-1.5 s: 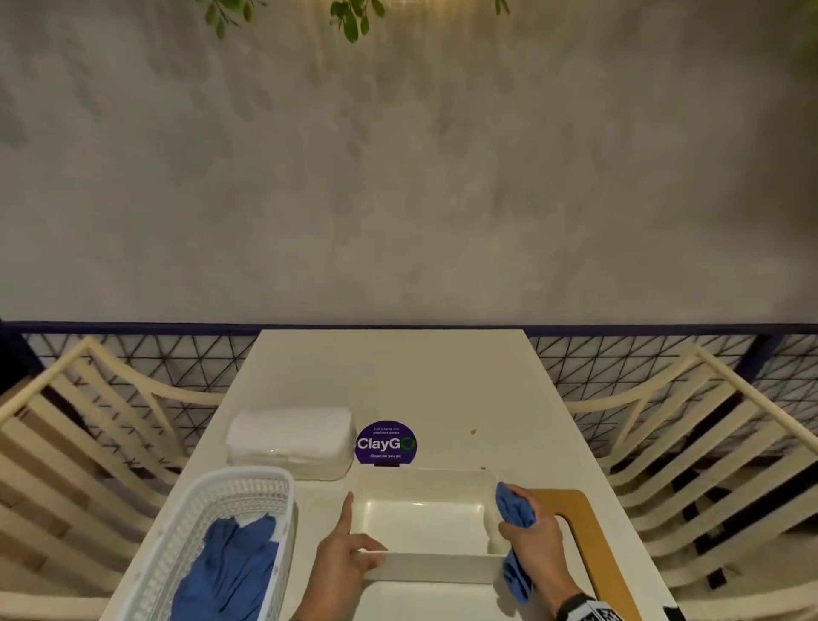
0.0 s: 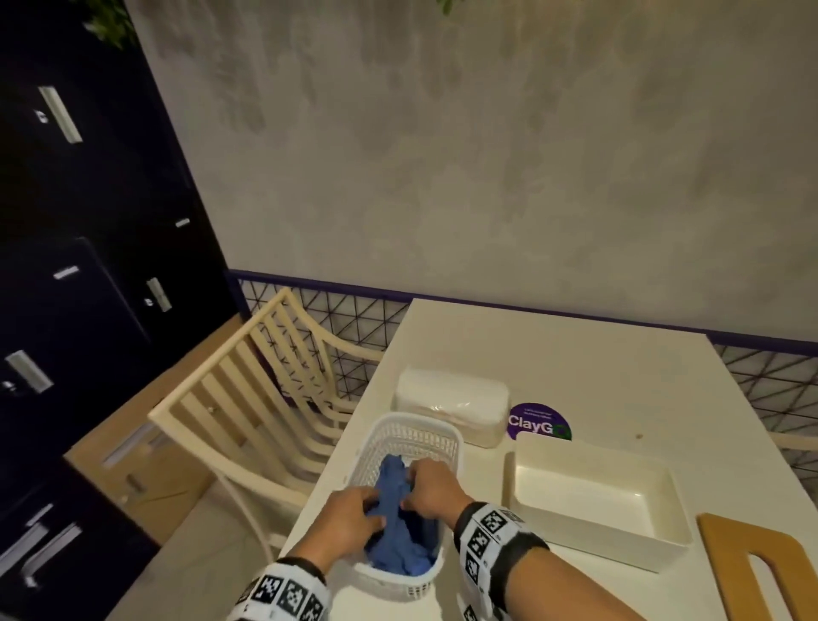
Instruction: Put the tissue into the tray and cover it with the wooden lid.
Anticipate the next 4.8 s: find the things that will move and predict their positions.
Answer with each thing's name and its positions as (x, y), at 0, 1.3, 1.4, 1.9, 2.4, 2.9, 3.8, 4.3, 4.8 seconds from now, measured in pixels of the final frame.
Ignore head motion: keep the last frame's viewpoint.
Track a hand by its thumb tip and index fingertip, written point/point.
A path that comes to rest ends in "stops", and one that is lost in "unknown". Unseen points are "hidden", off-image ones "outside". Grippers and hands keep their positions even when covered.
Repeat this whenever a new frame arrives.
clear plastic tissue wrapper: (451, 405) (483, 346) (513, 343) (617, 609) outside (606, 616) (611, 617) outside outside
stack of white tissues: (451, 397) (484, 334) (514, 332) (626, 598) (612, 614) (616, 613) outside stops
left hand: (382, 515)/(391, 499) (458, 340)/(433, 332) (477, 356)/(450, 325) outside/(538, 556) outside/(516, 524) outside/(528, 527) (540, 517)/(555, 538) (541, 539)/(549, 531) (534, 522)/(526, 552)
right hand: (404, 491)/(413, 491) (526, 337)/(534, 341) (566, 338)/(575, 329) (690, 607)/(690, 572) outside/(661, 582) outside (671, 588)/(671, 561) (688, 603)/(699, 595) (686, 563)/(668, 558)

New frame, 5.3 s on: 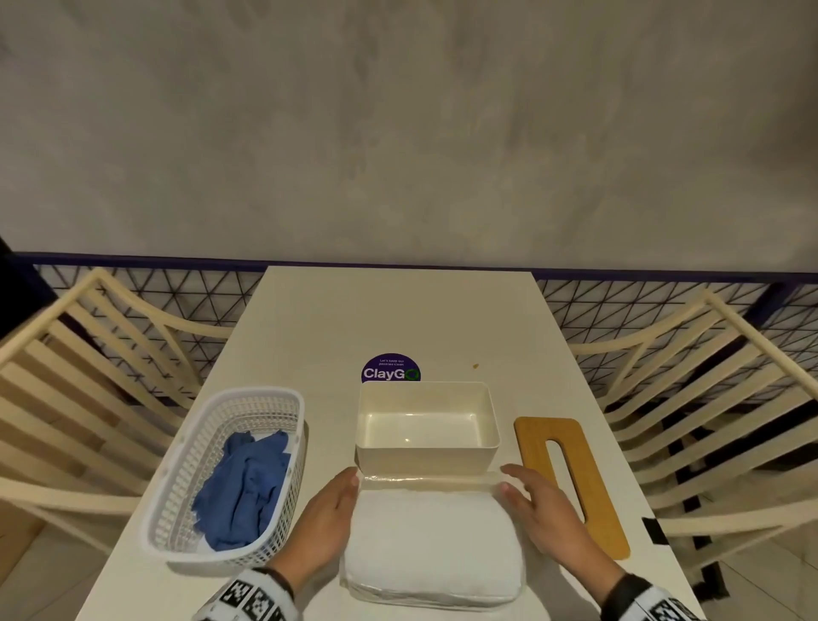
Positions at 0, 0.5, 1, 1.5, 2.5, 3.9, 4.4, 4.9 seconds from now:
clear plastic tissue wrapper: (433, 540) (423, 552) (414, 548) (421, 547) (411, 543) (415, 540) (432, 592) (432, 592)
stack of white tissues: (433, 540) (433, 540) (421, 544) (422, 541) (416, 539) (418, 537) (433, 525) (442, 524)
left hand: (360, 477)/(360, 462) (388, 608)/(356, 479) (379, 606)/(365, 480) (382, 595)/(367, 476) (388, 590)/(374, 477) (395, 583)/(371, 473) (381, 504)/(378, 442) (402, 483)/(401, 462)
right hand: (499, 484)/(494, 470) (411, 488)/(422, 490) (410, 519)/(428, 490) (426, 549)/(409, 491) (420, 543)/(411, 501) (429, 540)/(393, 505) (441, 524)/(397, 478) (447, 507)/(404, 469)

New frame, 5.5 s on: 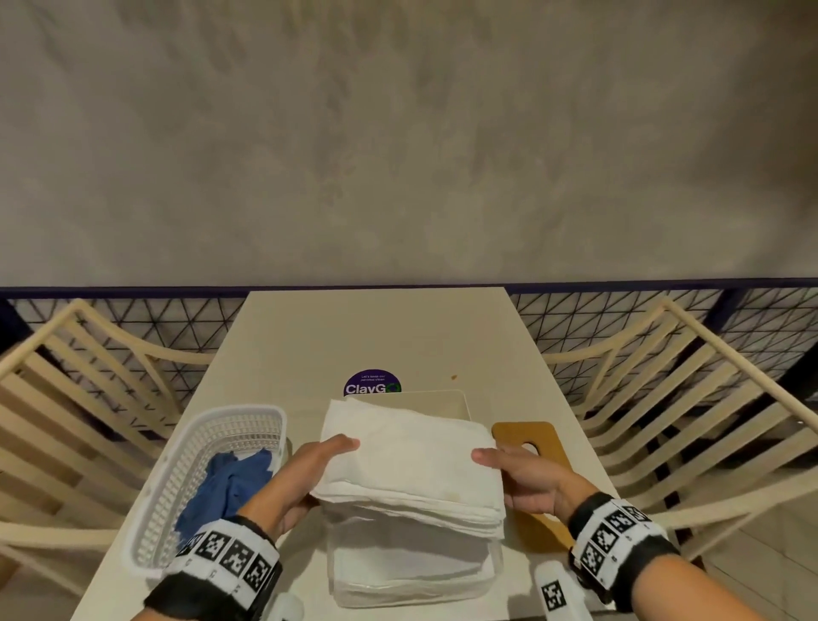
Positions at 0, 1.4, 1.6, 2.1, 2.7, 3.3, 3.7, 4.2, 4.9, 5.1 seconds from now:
stack of white tissues: (414, 464) (412, 389) (419, 367) (403, 347) (416, 378) (421, 404) (418, 406) (410, 376) (407, 415) (405, 418)
left hand: (359, 442)/(363, 444) (347, 376)/(361, 394) (307, 368)/(321, 387) (367, 395)/(383, 385) (323, 343)/(381, 367) (387, 392)/(387, 385) (390, 381)/(396, 364) (369, 363)/(353, 376) (368, 407)/(347, 406) (366, 411)/(350, 398)
right hand: (467, 471)/(455, 461) (452, 380)/(451, 390) (453, 359)/(452, 367) (442, 344)/(437, 338) (470, 377)/(450, 373) (466, 402)/(458, 395) (462, 434)/(446, 422) (446, 364)/(446, 361) (443, 409)/(448, 396) (437, 413)/(442, 402)

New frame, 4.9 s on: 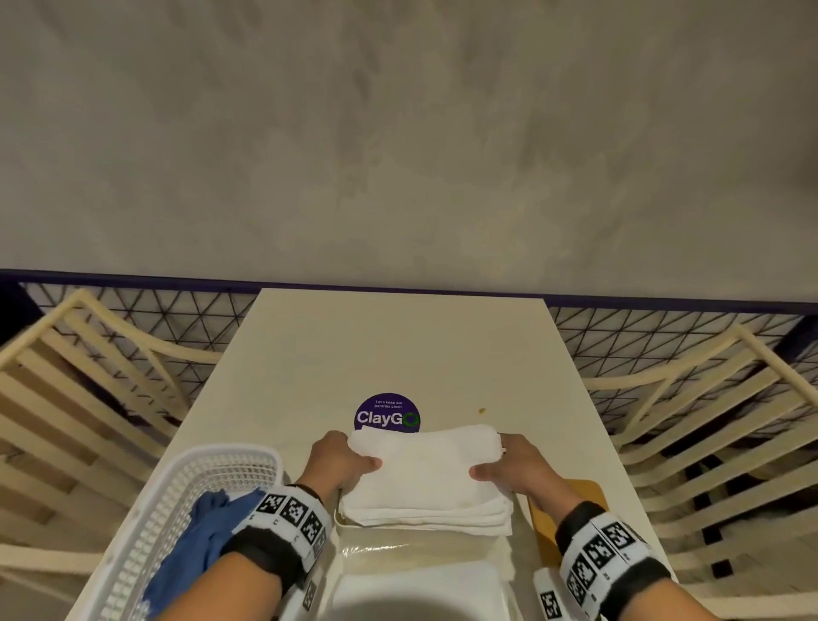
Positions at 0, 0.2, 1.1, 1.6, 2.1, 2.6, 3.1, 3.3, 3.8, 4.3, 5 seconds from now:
clear plastic tissue wrapper: (419, 583) (419, 583) (419, 583) (419, 583) (419, 583) (419, 583) outside outside outside outside outside
stack of white tissues: (426, 476) (423, 481) (422, 494) (423, 488) (422, 489) (416, 502) stops
stack of white tissues: (417, 594) (417, 594) (417, 594) (417, 594) (417, 594) (417, 594) outside outside outside outside outside
left hand: (380, 458)/(355, 451) (377, 463)/(359, 442) (371, 510)/(389, 474) (371, 507)/(387, 460) (375, 474)/(384, 451) (301, 616)/(319, 589) outside/(348, 558) outside/(356, 555) outside/(373, 565) outside/(399, 578) outside/(371, 560)
right hand: (470, 470)/(476, 448) (463, 473)/(469, 455) (477, 493)/(468, 482) (478, 495)/(474, 474) (480, 497)/(460, 455) (475, 515)/(440, 510) outside/(420, 573) outside/(438, 582) outside/(421, 608) outside/(395, 604) outside/(384, 592)

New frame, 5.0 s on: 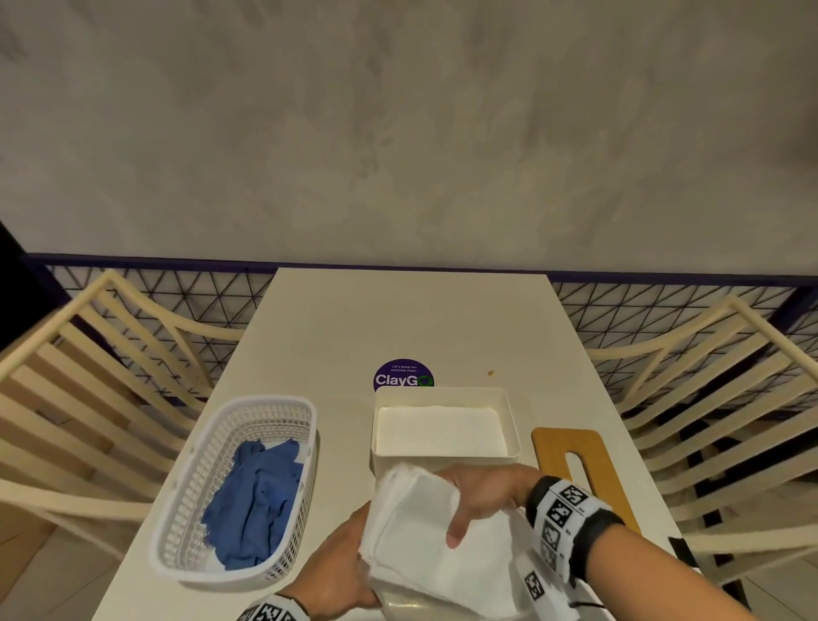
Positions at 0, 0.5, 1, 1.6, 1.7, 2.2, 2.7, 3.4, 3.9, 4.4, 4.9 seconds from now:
clear plastic tissue wrapper: (422, 599) (422, 556) (442, 517) stops
stack of white tissues: (445, 544) (461, 481) (464, 486) (457, 439) (456, 439) (458, 433) (444, 393) (442, 420) (453, 420) (444, 422) (450, 419)
left hand: (407, 596)/(398, 489) (400, 618)/(377, 475) (452, 471)/(439, 400) (415, 404)/(412, 408) (417, 405)/(414, 411) (422, 408)/(420, 396) (404, 375)/(388, 384) (404, 414)/(385, 395) (407, 390)/(406, 368) (386, 440)/(412, 403) (391, 442)/(408, 406)
right hand: (448, 545)/(414, 506) (470, 480)/(433, 429) (458, 491)/(431, 444) (518, 453)/(503, 433) (512, 432)/(502, 431) (502, 453)/(507, 417) (495, 403)/(487, 387) (484, 428)/(488, 416) (505, 387)/(501, 363) (497, 443)/(480, 409) (487, 440)/(485, 417)

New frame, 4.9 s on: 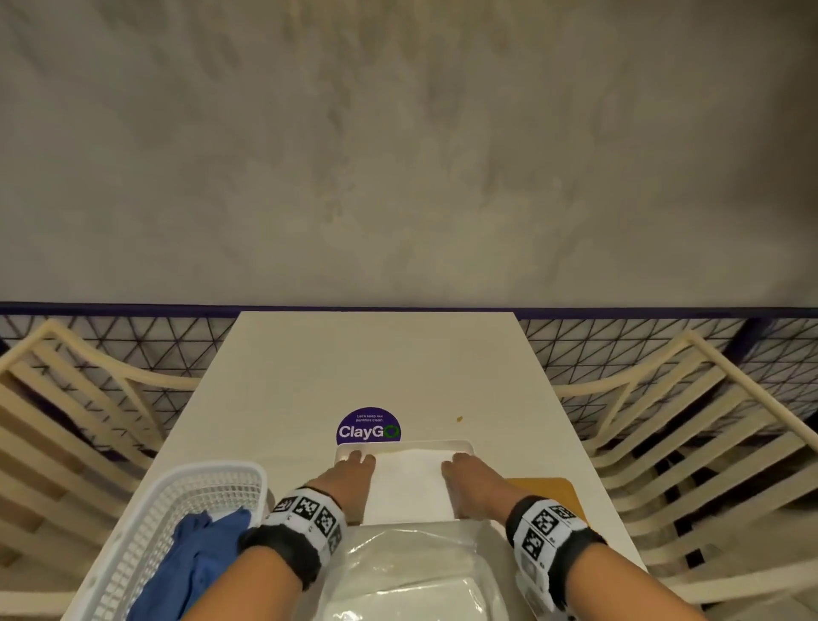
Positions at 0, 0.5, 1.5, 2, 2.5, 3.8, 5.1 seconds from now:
wooden lid with slot: (552, 506) (562, 564) (441, 472) (405, 477) (409, 478) (409, 473) (402, 473)
left hand: (350, 509)/(369, 464) (374, 517)/(379, 483) (366, 437)/(360, 423) (338, 465)/(329, 456) (347, 470)/(337, 452) (357, 510)/(345, 437) (351, 518)/(342, 443)
right hand: (453, 501)/(451, 473) (571, 563)/(598, 552) (486, 472)/(509, 447) (461, 463)/(468, 470) (467, 467)/(476, 465) (472, 487)/(462, 452) (403, 460)/(408, 474)

